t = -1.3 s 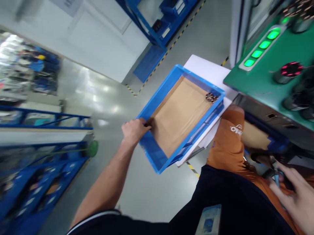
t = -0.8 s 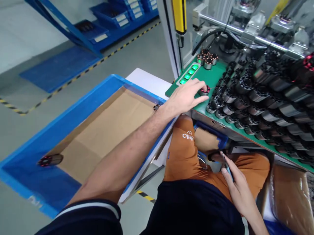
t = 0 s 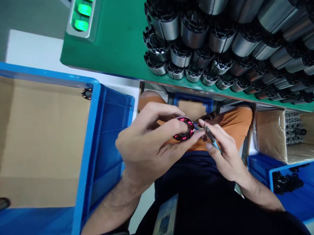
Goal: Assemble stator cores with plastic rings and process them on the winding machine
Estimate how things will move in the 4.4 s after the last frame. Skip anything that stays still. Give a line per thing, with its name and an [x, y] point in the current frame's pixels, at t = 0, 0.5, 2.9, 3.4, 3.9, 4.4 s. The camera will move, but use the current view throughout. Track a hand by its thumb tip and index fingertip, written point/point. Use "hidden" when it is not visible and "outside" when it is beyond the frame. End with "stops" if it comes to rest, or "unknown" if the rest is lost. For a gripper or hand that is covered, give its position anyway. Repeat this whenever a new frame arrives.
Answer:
stator with red windings: [183, 129] [191, 133] hidden hidden hidden [48, 208]
blue-handled wire cutters: [210, 136] [214, 137] [199, 130] [210, 133] [217, 134] [218, 142]
left hand: [199, 133]/[192, 134] [207, 138]/[202, 136] outside unknown
right hand: [205, 144]/[197, 120] [210, 142]/[198, 124] [198, 136]/[194, 125] [209, 139]/[203, 127] [215, 138]/[208, 125] [215, 149]/[206, 129]

